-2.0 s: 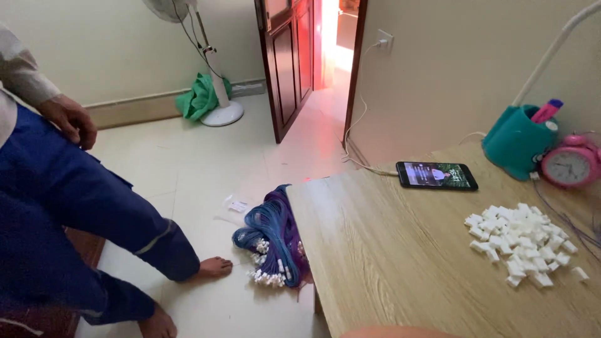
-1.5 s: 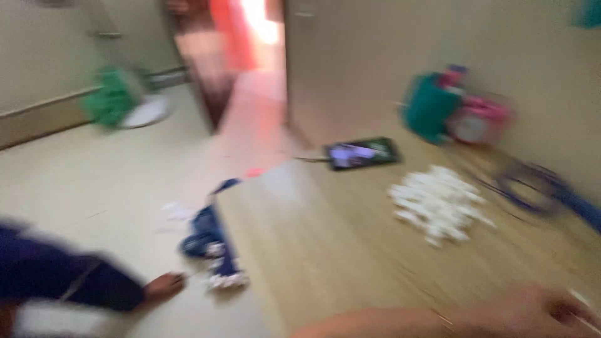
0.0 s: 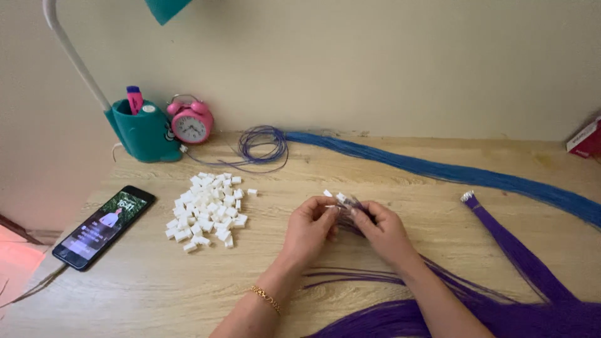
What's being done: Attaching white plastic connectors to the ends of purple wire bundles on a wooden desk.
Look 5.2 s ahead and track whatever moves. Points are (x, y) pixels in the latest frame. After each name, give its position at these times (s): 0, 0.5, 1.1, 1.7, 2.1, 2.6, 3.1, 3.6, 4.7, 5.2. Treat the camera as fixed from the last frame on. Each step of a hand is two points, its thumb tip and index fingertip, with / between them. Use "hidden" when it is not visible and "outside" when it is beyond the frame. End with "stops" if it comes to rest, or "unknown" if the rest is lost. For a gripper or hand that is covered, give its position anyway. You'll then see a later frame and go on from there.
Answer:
white plastic connector: (252, 192) (252, 192) (252, 192) (297, 196) (328, 200) (339, 201) (333, 203) hidden (329, 206) (337, 207)
left hand: (335, 210)/(335, 203) (341, 210)/(339, 197) (335, 211)/(335, 208) (260, 193)/(259, 195) (331, 203)/(324, 191) (329, 204)/(330, 195) (331, 207)/(330, 193) (331, 203)/(326, 196) (326, 205)/(329, 194) (331, 206)/(332, 195)
right hand: (352, 211)/(349, 209) (348, 213)/(345, 210) (353, 212)/(353, 211) (358, 205)/(355, 205) (359, 198)/(360, 198) (352, 211)/(353, 210) (355, 212)/(356, 210) (362, 216)/(364, 214) (350, 219)/(353, 216) (350, 219)/(354, 217)

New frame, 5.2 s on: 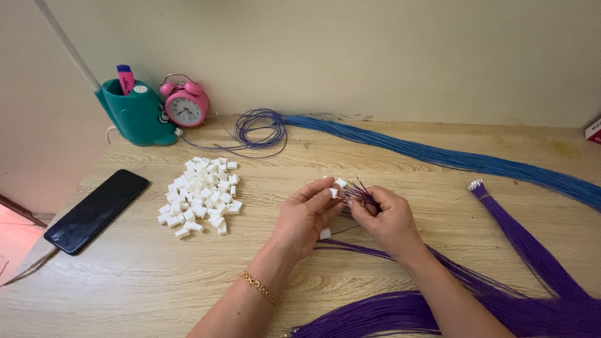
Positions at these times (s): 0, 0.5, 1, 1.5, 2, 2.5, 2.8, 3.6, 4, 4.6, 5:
small purple wire bundle with white connectors: (355, 199) (357, 200) (357, 199) (351, 204) (347, 205) stops
left hand: (330, 192)/(332, 181) (335, 195)/(336, 185) (336, 196)/(337, 186) (333, 190)/(329, 174) (332, 191)/(332, 195) (241, 221)/(238, 209) (259, 208)/(257, 208) (312, 190)/(317, 181) (324, 198)/(328, 185) stops
right hand: (350, 206)/(354, 204) (347, 207)/(353, 205) (348, 204)/(351, 201) (354, 191)/(351, 195) (356, 199)/(352, 193) (354, 201)/(352, 194) (355, 201)/(354, 196) (354, 196)/(354, 193) (355, 196)/(355, 193) (354, 199)/(353, 197) (352, 202)/(354, 201)

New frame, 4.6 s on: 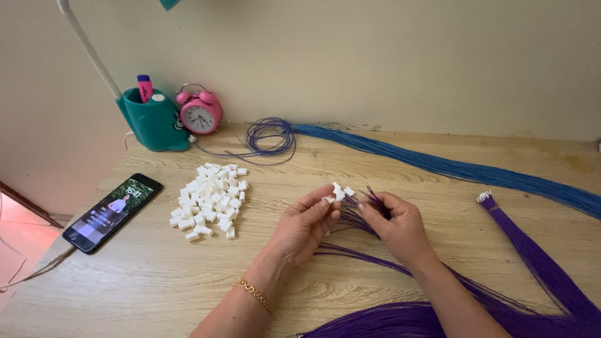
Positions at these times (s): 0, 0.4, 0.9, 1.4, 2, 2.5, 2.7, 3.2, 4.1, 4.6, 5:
left hand: (328, 204)/(332, 190) (327, 206)/(332, 193) (334, 206)/(339, 192) (330, 199)/(328, 196) (334, 201)/(333, 196) (338, 205)/(336, 201) (341, 205)/(339, 201) (339, 203)/(336, 199) (341, 202)/(338, 191) (345, 207)/(345, 203) (345, 207)/(345, 207)
right hand: (361, 206)/(360, 205) (359, 210)/(360, 208) (356, 214)/(356, 211) (358, 213)/(361, 212) (356, 215)/(362, 214) (352, 210)/(358, 210) (348, 212)/(352, 210) (351, 212)/(351, 212) (359, 205)/(351, 200) (351, 215)/(344, 218) (353, 210)/(348, 217)

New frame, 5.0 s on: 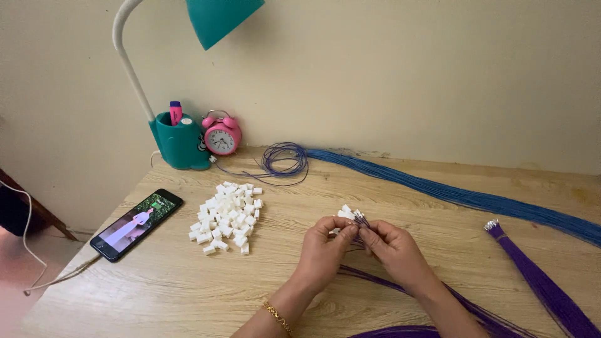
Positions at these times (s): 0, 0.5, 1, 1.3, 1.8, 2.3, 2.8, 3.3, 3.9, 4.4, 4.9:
small purple wire bundle with white connectors: (362, 233) (364, 233) (366, 234) (364, 236) (384, 228) (367, 230) (370, 231) stops
white plastic connector: hidden hidden hidden hidden (294, 163) (320, 197) (341, 223) (349, 227) stops
left hand: (355, 229)/(355, 229) (353, 228)/(356, 232) (354, 229)/(355, 229) (350, 218)/(347, 218) (303, 167)/(290, 157) (343, 209)/(335, 199) (340, 225)/(344, 211) (347, 230)/(346, 210) (347, 231)/(347, 212) (348, 229)/(345, 218) (349, 228)/(346, 218)
right hand: (362, 233)/(358, 240) (363, 236)/(361, 229) (370, 230)/(367, 228) (370, 225)/(370, 223) (391, 218)/(389, 214) (371, 221)/(364, 219) (371, 228)/(365, 227) (370, 236)/(371, 236) (370, 236)/(374, 234) (368, 235)/(371, 238) (369, 234)/(369, 233)

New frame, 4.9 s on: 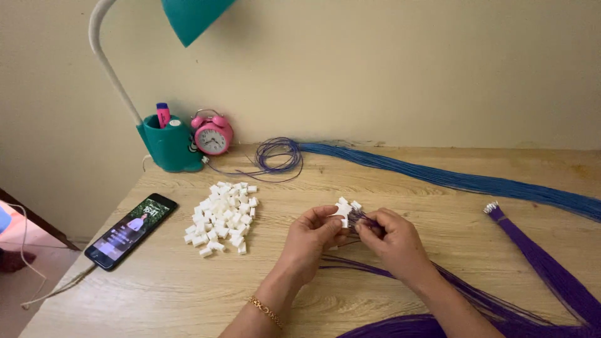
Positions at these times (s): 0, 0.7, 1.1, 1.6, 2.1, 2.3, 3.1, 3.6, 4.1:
left hand: (339, 222)/(336, 213) (341, 223)/(337, 211) (340, 222)/(336, 210) (338, 222)/(335, 209) (343, 223)/(339, 209) (344, 224)/(341, 212) (351, 218)/(349, 211) (336, 218)/(334, 211) (251, 216)/(251, 214)

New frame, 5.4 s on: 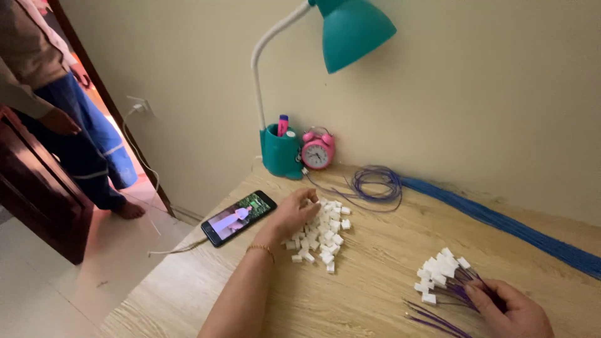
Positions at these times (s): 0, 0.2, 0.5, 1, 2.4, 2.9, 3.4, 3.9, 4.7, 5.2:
small purple wire bundle with white connectors: (462, 284) (465, 288) (463, 287) (461, 287) (459, 287) (460, 274) (458, 281) (462, 284) (484, 287) (483, 284)
pile of white plastic connectors: (319, 235) (320, 236) (324, 238) (336, 260) (343, 265) stops
white plastic connector: hidden hidden hidden hidden hidden hidden (255, 298) (297, 248) (446, 263) (445, 275)
left hand: (319, 205)/(316, 208) (326, 206)/(325, 203) (338, 210)/(339, 209) (357, 239)/(357, 237) (321, 245)/(319, 240) unknown
right hand: (471, 290)/(470, 287) (473, 293)/(470, 292) (471, 295)/(469, 292) (467, 294)/(466, 292) (468, 290)/(464, 287) (468, 285)/(466, 284) (469, 288)/(467, 284) (472, 276)/(465, 273) (480, 293)/(479, 290) (484, 295)/(486, 295)

